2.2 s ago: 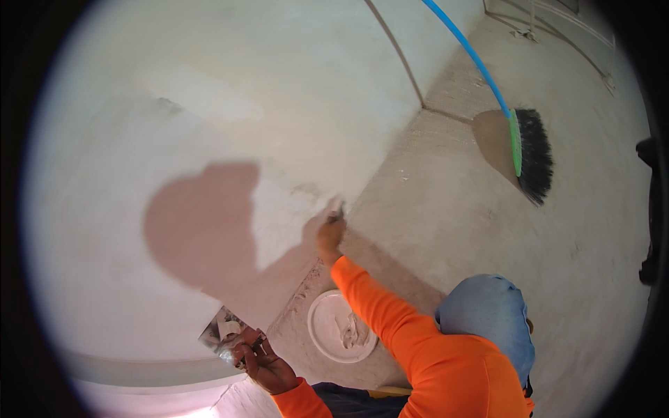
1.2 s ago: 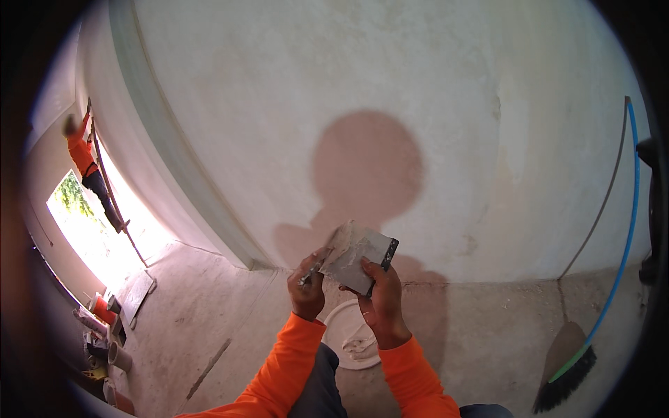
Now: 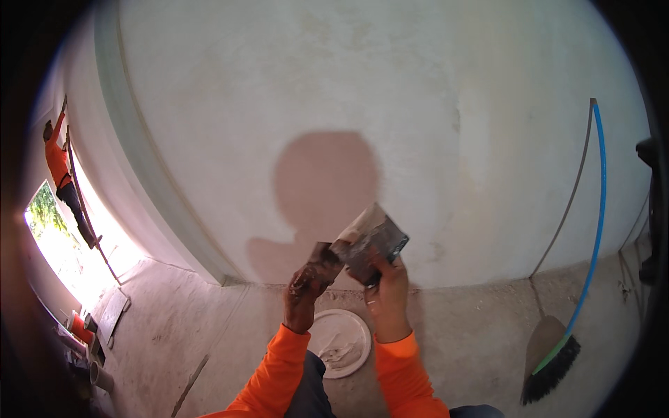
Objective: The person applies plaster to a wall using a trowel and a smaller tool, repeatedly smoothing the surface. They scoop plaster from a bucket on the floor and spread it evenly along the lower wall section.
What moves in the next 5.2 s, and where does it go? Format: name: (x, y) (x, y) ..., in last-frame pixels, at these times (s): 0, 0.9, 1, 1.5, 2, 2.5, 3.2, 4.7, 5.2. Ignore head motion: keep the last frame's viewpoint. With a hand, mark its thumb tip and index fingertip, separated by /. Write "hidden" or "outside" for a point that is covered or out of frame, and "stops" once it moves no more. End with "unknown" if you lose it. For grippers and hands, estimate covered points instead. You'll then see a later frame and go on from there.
metal plaster scraper blade: (321, 266) (336, 273) (330, 260) (340, 267) (344, 270) (342, 269) (343, 268) (380, 301) (380, 306)
metal plaster scraper blade: (370, 243) (385, 245) (383, 252) (397, 244) (392, 268) (398, 250) (388, 262) (397, 251) (373, 261)
left hand: (315, 282)/(311, 265) (328, 282)/(329, 266) (327, 281)/(328, 262) (329, 282)/(332, 268) (330, 283)/(336, 273) (328, 283)/(332, 274) (331, 280)/(334, 270) (359, 296)/(369, 299) (365, 296)/(369, 299)
right hand: (377, 252)/(376, 241) (381, 256)/(385, 245) (379, 255)/(382, 247) (398, 257)/(395, 255) (381, 269)/(376, 258) (399, 258)/(395, 258) (381, 273)/(378, 273) (391, 254)/(383, 258) (369, 264)/(355, 278)

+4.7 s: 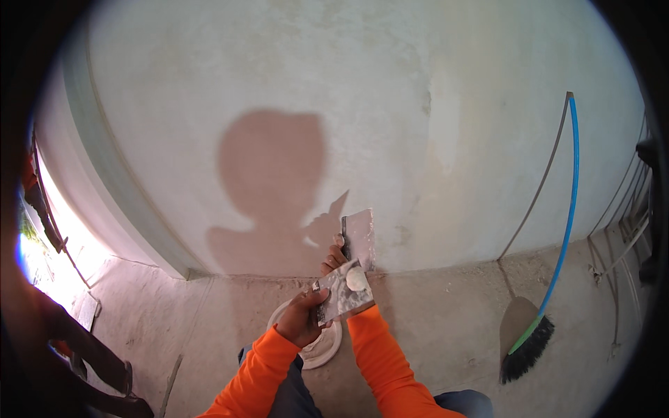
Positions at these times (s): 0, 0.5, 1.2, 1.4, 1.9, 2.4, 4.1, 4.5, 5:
metal plaster scraper blade: (344, 292) (344, 297) (372, 295) (369, 283) (336, 248) (297, 235) (314, 228) stops
metal plaster scraper blade: (359, 237) (334, 249) (364, 256) (360, 254) (358, 285) (349, 256) (445, 97) (435, 157) (443, 152)
left hand: (321, 287)/(332, 290) (327, 287)/(333, 290) (354, 292)/(361, 283) (353, 295)/(361, 276) (315, 243)/(319, 245) (296, 253)/(291, 239) (307, 242)/(301, 235) stops
right hand: (353, 240)/(344, 245) (330, 252)/(315, 268) (373, 262)/(351, 259) (370, 269)/(348, 265) (361, 271)/(353, 275) (354, 259)/(352, 253) (461, 111)/(445, 85) (445, 170)/(428, 146) (455, 163)/(438, 140)

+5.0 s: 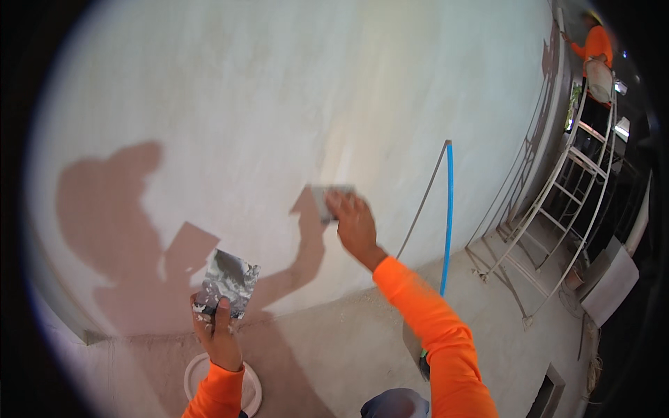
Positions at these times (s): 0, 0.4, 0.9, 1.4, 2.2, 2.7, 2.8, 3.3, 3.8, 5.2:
metal plaster scraper blade: (227, 285) (229, 285) (230, 286) (230, 285) (225, 287) (221, 284) (222, 285) (221, 286) (214, 285) (212, 287)
metal plaster scraper blade: (332, 203) (329, 170) (327, 166) (323, 179) (345, 151) (323, 248) (321, 261) (356, 126) (322, 257) (352, 197)
left hand: (222, 300)/(214, 294) (224, 300)/(215, 292) (225, 299)/(217, 291) (223, 300)/(216, 293) (221, 300)/(211, 289) (217, 300)/(200, 286) (217, 300)/(201, 287) (215, 300)/(203, 287) (211, 302)/(194, 285) (207, 304)/(190, 287)
right hand: (343, 212)/(329, 192) (342, 173)/(321, 153) (342, 164)/(318, 147) (336, 191)/(314, 175) (354, 158)/(338, 141) (328, 257)/(317, 240) (327, 268)/(314, 251) (365, 140)/(352, 118) (326, 264)/(318, 247) (361, 208)/(346, 189)

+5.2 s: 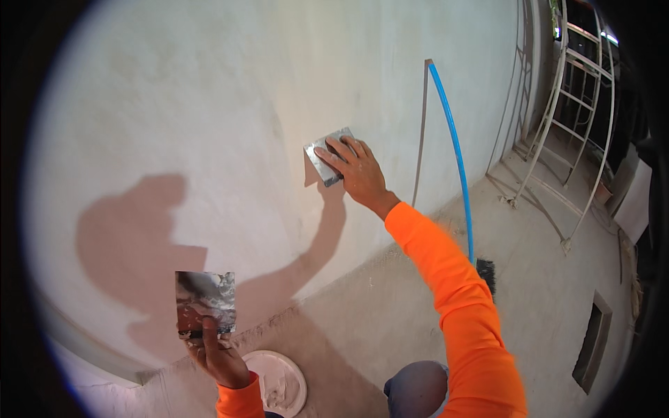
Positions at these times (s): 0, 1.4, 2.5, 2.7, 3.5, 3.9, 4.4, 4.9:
metal plaster scraper blade: (205, 304) (191, 313) (196, 316) (201, 316) (201, 313) (204, 313) (202, 317) (192, 321)
metal plaster scraper blade: (331, 156) (323, 236) (323, 233) (322, 206) outside outside (374, 49) (364, 72)
left hand: (204, 324)/(186, 311) (193, 328)/(177, 317) (197, 330)/(182, 318) (199, 331)/(189, 323) (201, 329)/(197, 324) (203, 330)/(199, 320) (197, 330)/(198, 323) (190, 332)/(189, 326)
right hand: (346, 165)/(321, 150) (332, 244)/(314, 230) (322, 224)/(322, 222) (322, 197)/(316, 199) outside (353, 2)/outside (383, 64)/(380, 45) (374, 90)/(368, 67)

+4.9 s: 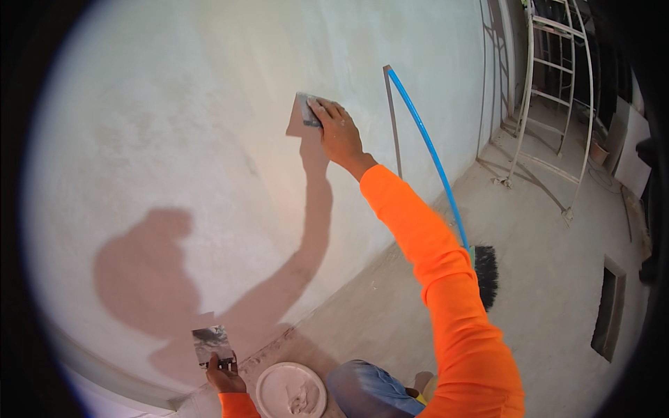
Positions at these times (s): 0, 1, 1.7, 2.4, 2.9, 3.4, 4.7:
metal plaster scraper blade: (212, 346) (211, 349) (217, 346) (253, 372) (224, 370) (250, 378) outside
metal plaster scraper blade: (310, 110) (326, 234) (319, 143) (274, 349) (283, 318) (262, 342) (295, 373)
left hand: (212, 355)/(211, 350) (207, 357)/(205, 352) (215, 358)/(215, 351) (248, 383)/(249, 372) (226, 386)/(220, 374) (253, 381)/(241, 367) outside
right hand: (323, 125)/(312, 105) (337, 245)/(326, 225) (336, 151)/(314, 139) (274, 358)/(256, 349) (291, 327)/(282, 323) (260, 339)/(255, 321) (295, 370)/(291, 367)

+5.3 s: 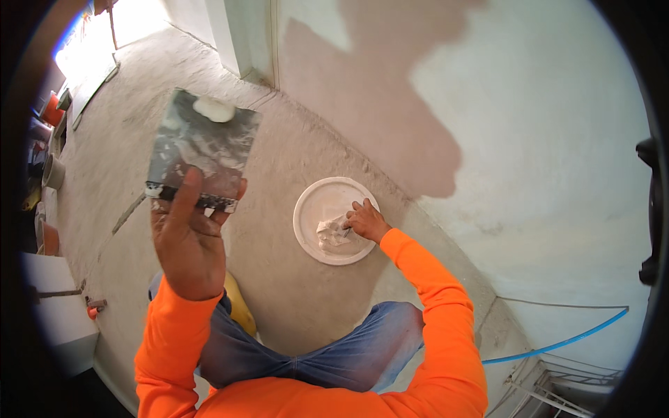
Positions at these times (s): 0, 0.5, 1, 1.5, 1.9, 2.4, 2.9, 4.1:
metal plaster scraper blade: (203, 150) (275, 106) (291, 107) (242, 68) (283, 103) (254, 68) (227, 49) (236, 31)
metal plaster scraper blade: (343, 225) (387, 238) (360, 226) (351, 247) (380, 166) (323, 80) (278, 41) (289, 51)
left hand: (191, 178)/(189, 155) (265, 114)/(270, 107) (280, 109)/(285, 105) (226, 72)/(235, 68) (269, 93)/(284, 96) (236, 64)/(257, 64) (214, 60)/(231, 49) (229, 38)/(238, 31)
right hand: (352, 223)/(348, 227) (383, 237)/(385, 238) (360, 234)/(365, 234) (354, 243)/(353, 244) (369, 174)/(374, 157) (326, 96)/(328, 76) (270, 51)/(280, 47) (283, 56)/(296, 50)

